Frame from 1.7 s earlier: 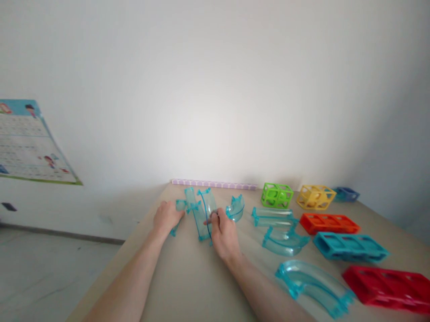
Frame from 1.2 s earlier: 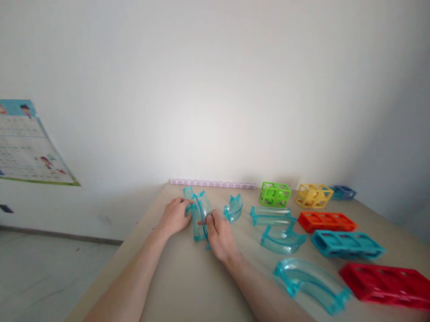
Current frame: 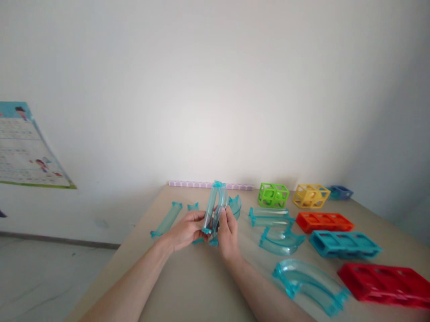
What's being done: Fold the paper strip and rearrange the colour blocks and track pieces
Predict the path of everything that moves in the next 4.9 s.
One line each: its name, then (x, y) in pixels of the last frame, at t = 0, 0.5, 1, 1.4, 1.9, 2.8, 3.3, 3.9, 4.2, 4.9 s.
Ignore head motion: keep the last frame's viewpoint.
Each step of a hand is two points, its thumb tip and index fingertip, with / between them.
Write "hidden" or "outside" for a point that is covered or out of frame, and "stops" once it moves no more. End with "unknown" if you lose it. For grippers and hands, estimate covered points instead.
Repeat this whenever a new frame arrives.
straight clear blue track piece: (212, 208) (210, 209) (206, 202) (164, 185) (195, 191) (221, 203) (215, 210) (208, 218) (207, 219) (200, 228)
straight clear blue track piece: (167, 220) (167, 220) (167, 220) (167, 220) (167, 220) (173, 216) (174, 209) (200, 217) (200, 218) (196, 229)
wavy clear blue track piece: (220, 206) (221, 208) (223, 206) (215, 215) (204, 226) stops
left hand: (214, 224)/(214, 226) (217, 226)/(217, 229) (206, 214)/(205, 216) (169, 194)/(168, 196) (191, 198)/(190, 207) (177, 218)/(168, 218) (177, 211)/(174, 210) (201, 204)/(194, 214) (201, 205)/(193, 215) (195, 199)/(195, 197)
right hand: (222, 208)/(216, 214) (223, 208)/(216, 216) (223, 206)/(218, 218) (217, 213)/(211, 218) (210, 221)/(207, 220) (215, 206)/(214, 210) unknown

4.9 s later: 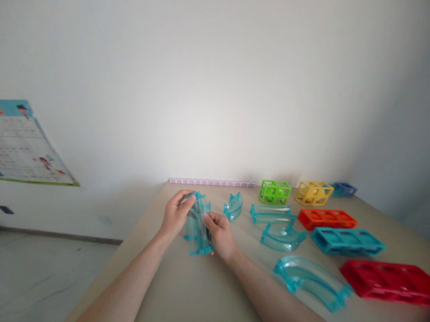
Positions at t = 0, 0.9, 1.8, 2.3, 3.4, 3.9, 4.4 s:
straight clear blue track piece: (201, 224) (200, 225) (200, 225) (199, 224) hidden (243, 255) (243, 255)
straight clear blue track piece: (197, 225) (197, 226) (197, 226) (196, 225) hidden (243, 255) (243, 255)
wavy clear blue track piece: (188, 233) (188, 233) (188, 233) (188, 233) (188, 233) (184, 218) (176, 212)
left hand: (196, 196)/(196, 194) (193, 196)/(192, 196) (193, 196)/(192, 195) (191, 195)/(191, 193) (193, 221)/(203, 200) (192, 212)/(190, 200) (186, 195)/(185, 194)

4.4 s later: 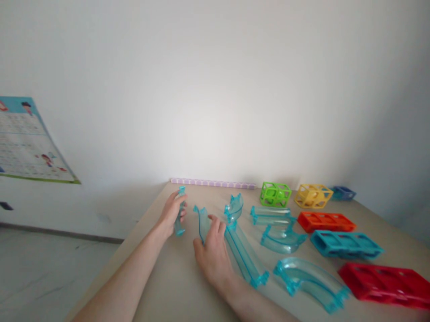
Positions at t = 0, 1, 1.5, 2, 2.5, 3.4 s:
wavy clear blue track piece: (204, 224) (200, 212) (197, 215) (194, 213) stops
left hand: (188, 195)/(187, 194) (193, 193)/(195, 195) (190, 190)/(192, 192) (186, 188)/(191, 191) stops
right hand: (204, 240)/(207, 220) (199, 229)/(197, 211) (191, 237)/(193, 216) (190, 238)/(190, 224) (189, 240)/(191, 234) (189, 239)/(194, 236)

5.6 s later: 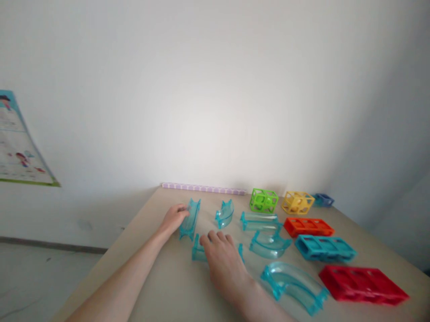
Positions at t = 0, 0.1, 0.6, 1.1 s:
straight clear blue track piece: (215, 250) (217, 247) (221, 244) (221, 244)
straight clear blue track piece: (215, 250) (217, 247) (221, 244) (221, 244)
right hand: (217, 252)/(205, 246) (219, 248)/(206, 245) (225, 263)/(209, 258) (349, 282)/(346, 257)

